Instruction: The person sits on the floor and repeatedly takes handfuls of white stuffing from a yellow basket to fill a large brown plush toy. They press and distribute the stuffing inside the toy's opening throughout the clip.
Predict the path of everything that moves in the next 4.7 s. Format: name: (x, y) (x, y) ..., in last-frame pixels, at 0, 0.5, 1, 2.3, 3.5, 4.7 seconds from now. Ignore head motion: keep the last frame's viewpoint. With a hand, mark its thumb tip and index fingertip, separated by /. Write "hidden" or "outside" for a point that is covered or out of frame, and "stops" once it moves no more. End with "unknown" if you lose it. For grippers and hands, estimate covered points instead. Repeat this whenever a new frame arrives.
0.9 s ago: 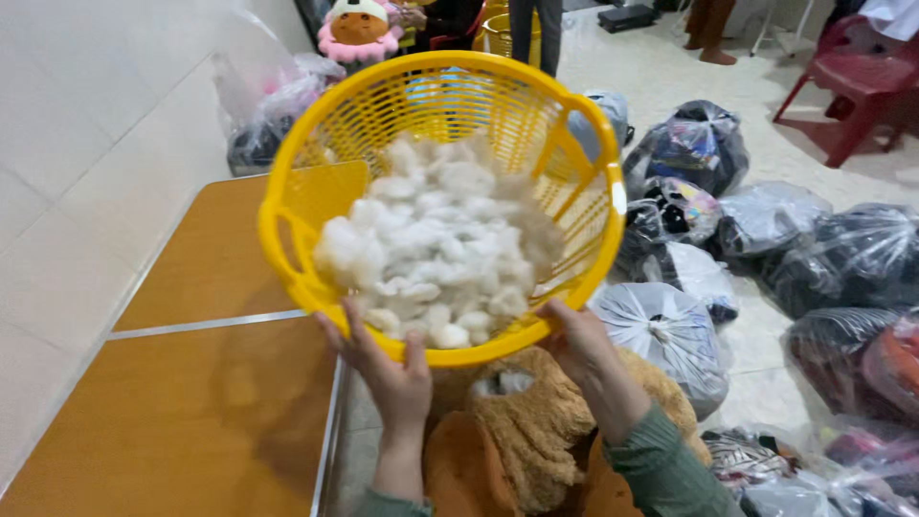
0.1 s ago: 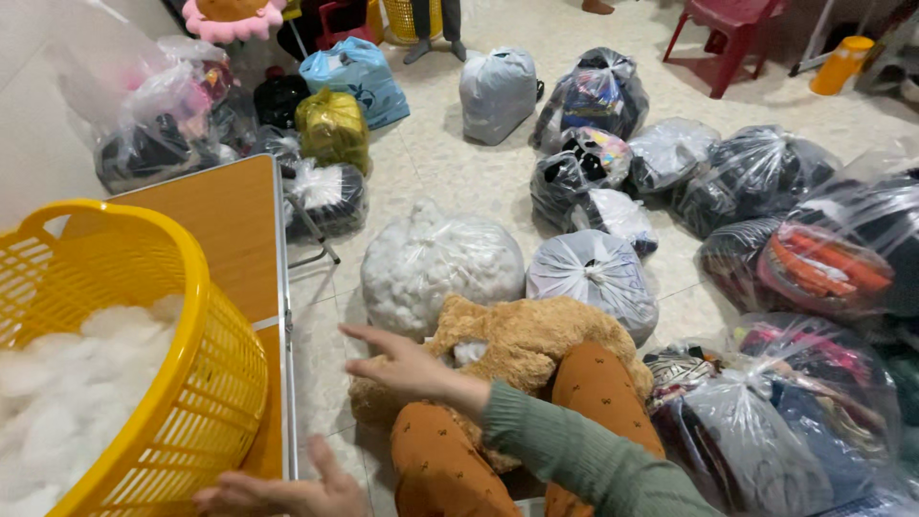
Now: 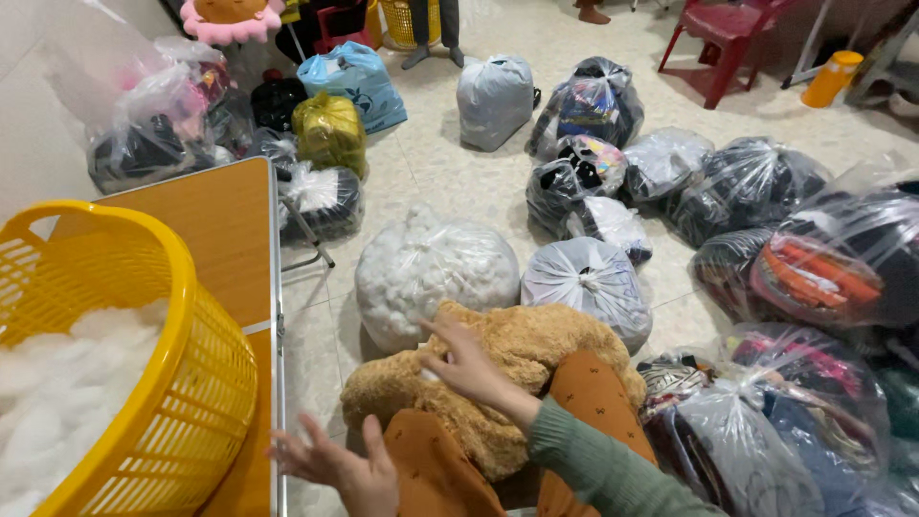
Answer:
large brown plush toy: (505, 362) (490, 303) (470, 268) (424, 59) (463, 136) (509, 102)
left hand: (370, 418)/(300, 415) (431, 354)/(402, 327) (410, 350)/(408, 348) (339, 252)/(335, 256) (385, 265)/(377, 274) (460, 242)/(452, 231)
right hand: (425, 357)/(425, 319) (527, 320)/(537, 294) (516, 307)/(524, 299) (495, 243)/(501, 258) (521, 237)/(532, 248) (566, 273)/(565, 270)

